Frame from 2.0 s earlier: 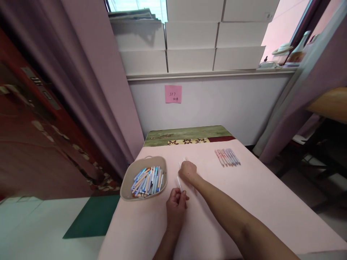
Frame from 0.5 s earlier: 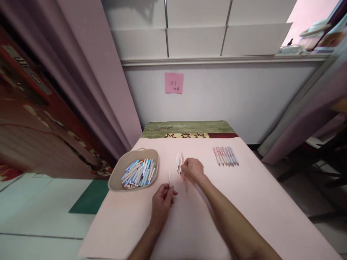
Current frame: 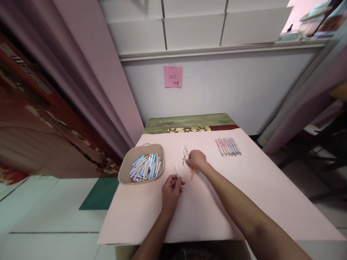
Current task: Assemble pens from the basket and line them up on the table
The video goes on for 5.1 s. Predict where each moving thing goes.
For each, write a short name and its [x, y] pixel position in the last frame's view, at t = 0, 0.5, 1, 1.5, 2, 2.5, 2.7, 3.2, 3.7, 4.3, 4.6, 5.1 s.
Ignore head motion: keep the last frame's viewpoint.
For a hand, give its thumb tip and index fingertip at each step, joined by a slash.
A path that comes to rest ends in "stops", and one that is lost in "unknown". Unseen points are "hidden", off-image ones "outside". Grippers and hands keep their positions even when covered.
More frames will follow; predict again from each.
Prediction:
pen tip section with white refill: [177, 173] [176, 172] [179, 174] [180, 175] [188, 184] [189, 184] [189, 184] [191, 196] [195, 198] [195, 200] [195, 195] [194, 190]
pink patterned pen barrel: hidden [194, 166] [194, 166] [194, 165] [195, 165] [192, 156] [192, 157] [193, 167] [194, 168] [195, 170] [195, 168] [192, 166]
left hand: [182, 179]/[181, 181] [179, 177]/[180, 176] [181, 180]/[182, 179] [182, 180]/[182, 180] [189, 186]/[191, 186] [190, 190]/[193, 190] [191, 190]/[194, 190] [192, 190]/[198, 192] [195, 192]/[200, 194] [196, 191]/[200, 193] [197, 188]/[200, 191] [197, 184]/[198, 186]
right hand: [190, 163]/[190, 160] [190, 159]/[194, 158] [203, 164]/[206, 169] [193, 161]/[197, 159] [196, 145]/[196, 150] [193, 152]/[194, 155] [192, 156]/[192, 158] [195, 174]/[186, 176] [195, 178]/[187, 178] [197, 173]/[189, 174] stops

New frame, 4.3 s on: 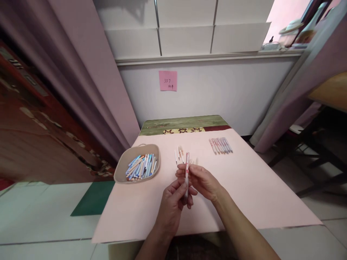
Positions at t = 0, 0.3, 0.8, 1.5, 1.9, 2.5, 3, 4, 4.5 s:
pen tip section with white refill: [187, 191] [187, 187] [186, 183] [186, 171] hidden hidden hidden hidden hidden
pink patterned pen barrel: [187, 165] [187, 163] [185, 162] [184, 156] [208, 141] stops
white pen refill: hidden hidden hidden hidden [181, 156] [181, 156] [181, 156] [199, 143] [201, 142]
translucent pen tip section: hidden hidden hidden hidden [192, 164] [192, 164] [192, 164] [192, 164] [186, 169]
left hand: [188, 183]/[192, 185] [188, 180]/[192, 183] [189, 177]/[190, 180] [190, 176]/[186, 174] [178, 175]/[177, 172] [177, 174]/[177, 172] [180, 166]/[181, 166] [189, 157]/[189, 160] [186, 172]/[187, 172]
right hand: [189, 166]/[181, 169] [190, 165]/[182, 168] [189, 166]/[181, 170] [186, 166]/[185, 167] [211, 144]/[210, 145] [200, 143]/[201, 145] [198, 145]/[198, 148] [200, 143]/[196, 141] [203, 138]/[202, 140]

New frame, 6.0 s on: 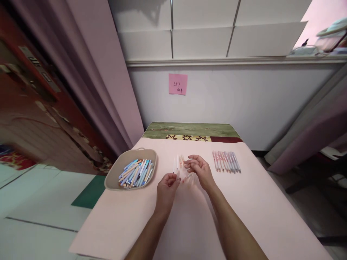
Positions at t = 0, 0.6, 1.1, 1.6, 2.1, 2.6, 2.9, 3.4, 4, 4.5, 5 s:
white pen refill: [188, 165] [190, 163] [186, 165] [170, 168] [168, 171] [180, 172] [183, 175] [182, 178] hidden hidden hidden
translucent pen tip section: [177, 178] [179, 178] [180, 177] [173, 177] [170, 181] [178, 184] [179, 186] [180, 187] [183, 187] stops
pink patterned pen barrel: [186, 179] [186, 179] [186, 179] [186, 179] [186, 169] [194, 159] [191, 160] [186, 164] [186, 165] [186, 164] [184, 163]
left hand: [181, 179]/[178, 179] [182, 180]/[180, 181] [183, 180]/[181, 180] [174, 174]/[172, 171] [170, 175]/[171, 175] [182, 179]/[182, 178] [184, 181]/[183, 181] [183, 178]/[186, 179] [186, 178]/[187, 179] stops
right hand: [192, 161]/[190, 160] [193, 159]/[188, 162] [187, 162]/[182, 165] [189, 177]/[186, 172] [189, 169]/[188, 169] [192, 159]/[191, 160] [189, 160]/[187, 163] [185, 164]/[182, 170] [184, 169]/[183, 171] [187, 166]/[182, 167] [186, 167]/[178, 170]

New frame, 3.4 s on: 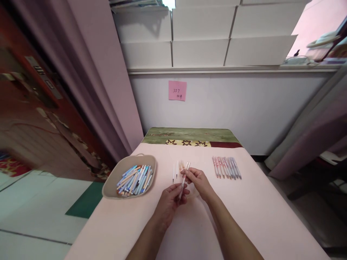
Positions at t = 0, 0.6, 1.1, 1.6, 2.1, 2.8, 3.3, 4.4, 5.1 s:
translucent pen tip section: [181, 195] [184, 195] [185, 193] [184, 192] [184, 194] [183, 193] [181, 190] hidden [215, 175]
pink patterned pen barrel: [187, 171] [187, 172] [187, 171] [185, 170] [185, 172] [183, 170] [181, 172] [214, 164] [212, 164]
white pen refill: [177, 170] [177, 170] [177, 170] [177, 170] [177, 170] [177, 170] [177, 170] [177, 170] [186, 165]
left hand: [184, 185]/[187, 186] [187, 185]/[188, 186] [188, 184]/[189, 184] [187, 183]/[189, 183] [189, 186]/[188, 185] [187, 185]/[186, 184] [186, 184]/[182, 185] [179, 187]/[177, 186] [179, 177]/[180, 180]
right hand: [185, 171]/[182, 176] [185, 176]/[184, 178] [187, 173]/[183, 174] [187, 174]/[178, 177] [185, 176]/[181, 178] [184, 176]/[179, 178] [180, 178]/[180, 181] [215, 166]/[215, 167] [190, 166]/[189, 170]

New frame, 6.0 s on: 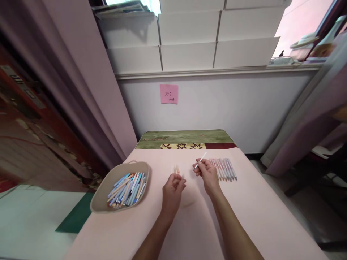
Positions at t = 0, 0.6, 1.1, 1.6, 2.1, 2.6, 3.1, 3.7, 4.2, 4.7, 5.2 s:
white pen refill: [200, 160] [185, 173] [157, 196] [155, 198] [154, 199] [154, 196] [157, 197] stops
translucent pen tip section: [182, 178] [176, 190] [156, 210] [153, 212] stops
peach patterned pen barrel: [177, 170] [177, 170] [177, 170] [177, 170] [177, 170] [177, 172] [171, 172] [166, 176] [167, 176] [166, 176] [164, 180]
translucent pen tip section: [188, 204] [188, 204] [188, 204] [187, 204] [189, 175] hidden hidden hidden hidden hidden [180, 180]
left hand: [184, 180]/[183, 179] [178, 193]/[179, 192] [155, 204]/[158, 199] [153, 204]/[157, 200] [152, 205]/[156, 201] [153, 203]/[156, 199] [155, 203]/[159, 201] stops
right hand: [198, 162]/[197, 161] [182, 175]/[182, 175] [179, 178]/[179, 181] [189, 207]/[184, 201] [190, 178]/[191, 177] [177, 176]/[178, 173] [164, 177]/[165, 177] [160, 183]/[161, 181] [160, 183]/[161, 180] [159, 183]/[161, 180] [157, 188]/[160, 186]

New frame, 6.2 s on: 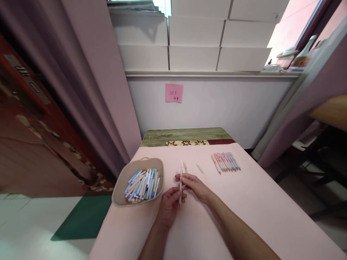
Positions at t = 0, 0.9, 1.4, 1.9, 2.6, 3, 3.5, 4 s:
peach patterned pen barrel: [181, 176] [179, 179] [180, 179] [180, 179] [179, 179] [179, 180] [178, 180] [174, 178]
right hand: [181, 180]/[179, 181] [181, 180]/[179, 184] [180, 182]/[176, 185] [180, 184]/[178, 187] [179, 184]/[177, 187] [180, 183]/[176, 186] [178, 185]/[180, 189] [184, 197]/[185, 199]

